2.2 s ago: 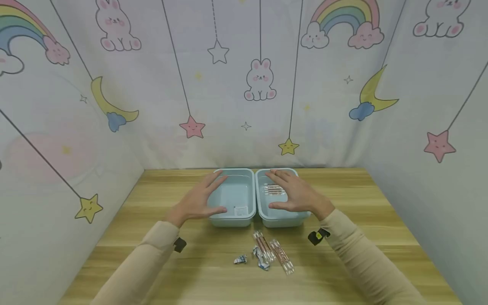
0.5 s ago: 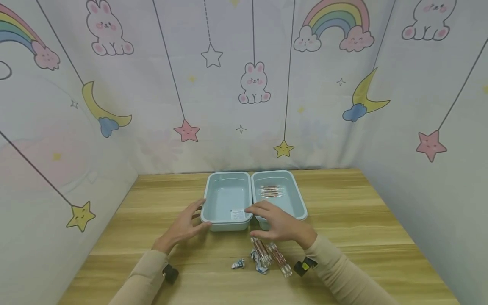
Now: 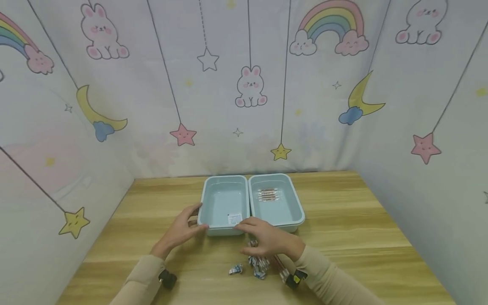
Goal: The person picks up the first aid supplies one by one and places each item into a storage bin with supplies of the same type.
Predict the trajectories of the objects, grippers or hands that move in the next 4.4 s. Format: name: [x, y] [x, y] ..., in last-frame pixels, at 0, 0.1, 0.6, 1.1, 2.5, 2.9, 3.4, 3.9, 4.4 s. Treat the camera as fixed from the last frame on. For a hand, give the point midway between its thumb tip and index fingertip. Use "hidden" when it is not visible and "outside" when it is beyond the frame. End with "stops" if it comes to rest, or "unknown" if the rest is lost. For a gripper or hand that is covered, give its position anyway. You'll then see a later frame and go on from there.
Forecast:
right hand: [234, 238] [232, 240] [230, 248] [230, 251] [231, 266] [231, 268] stops

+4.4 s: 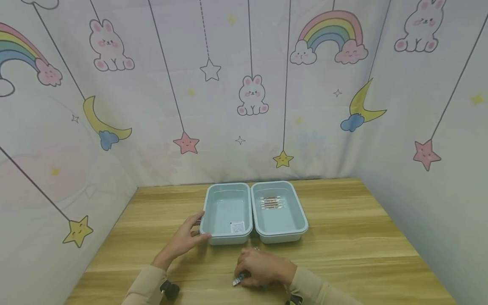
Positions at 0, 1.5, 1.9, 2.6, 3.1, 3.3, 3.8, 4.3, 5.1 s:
small blue and white packet: [239, 279] [240, 269] [239, 265] [236, 253] [234, 243] [235, 241] [237, 232] [236, 226] [232, 218]
right hand: [234, 280] [235, 267] [234, 264] [231, 254] [228, 245] [229, 243] [228, 233] [226, 227] [224, 219]

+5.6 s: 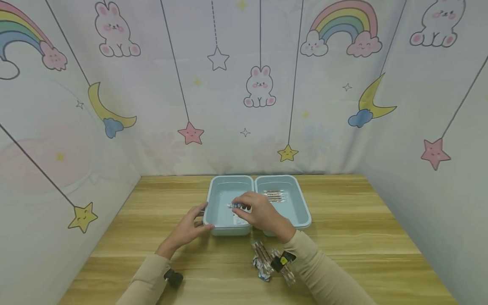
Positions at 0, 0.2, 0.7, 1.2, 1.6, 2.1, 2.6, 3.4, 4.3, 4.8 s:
right hand: [229, 207] [230, 202] [234, 204] [235, 205] [238, 206] [241, 208] [245, 211] [246, 221] [249, 227] [250, 229]

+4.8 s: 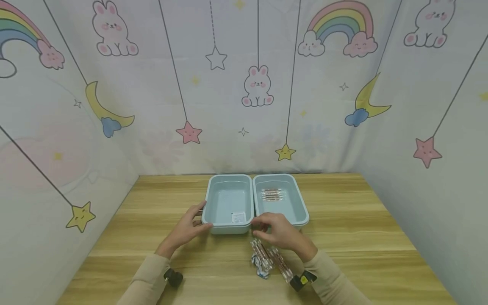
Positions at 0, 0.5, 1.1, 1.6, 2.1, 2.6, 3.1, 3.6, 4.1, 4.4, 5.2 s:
right hand: [248, 227] [247, 234] [246, 238] [245, 243] [244, 246] [247, 251] [247, 256] stops

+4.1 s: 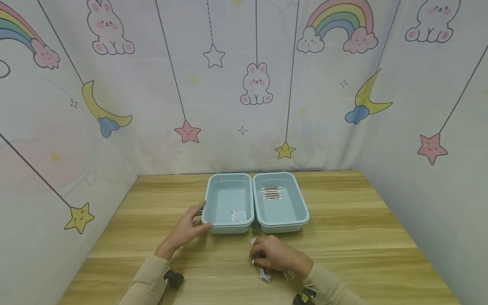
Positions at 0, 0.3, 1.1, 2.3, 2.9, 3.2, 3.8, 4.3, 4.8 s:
small blue and white packet: [254, 260] [254, 261] [253, 257] [253, 250] [252, 244] [251, 239] [249, 233] [246, 229] [245, 224]
right hand: [249, 258] [249, 258] [249, 255] [248, 247] [247, 241] [246, 238] [245, 230] [243, 226] [242, 222]

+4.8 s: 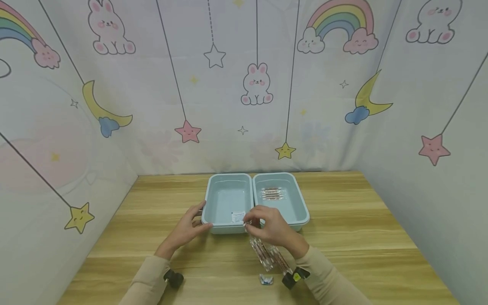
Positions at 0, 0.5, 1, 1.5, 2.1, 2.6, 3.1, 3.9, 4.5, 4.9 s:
small blue and white packet: [246, 225] [246, 219] [247, 214] [249, 206] [250, 200] [250, 196] [247, 192] [242, 194] stops
right hand: [242, 222] [242, 216] [244, 211] [245, 202] [246, 196] [246, 193] [245, 188] [238, 190] stops

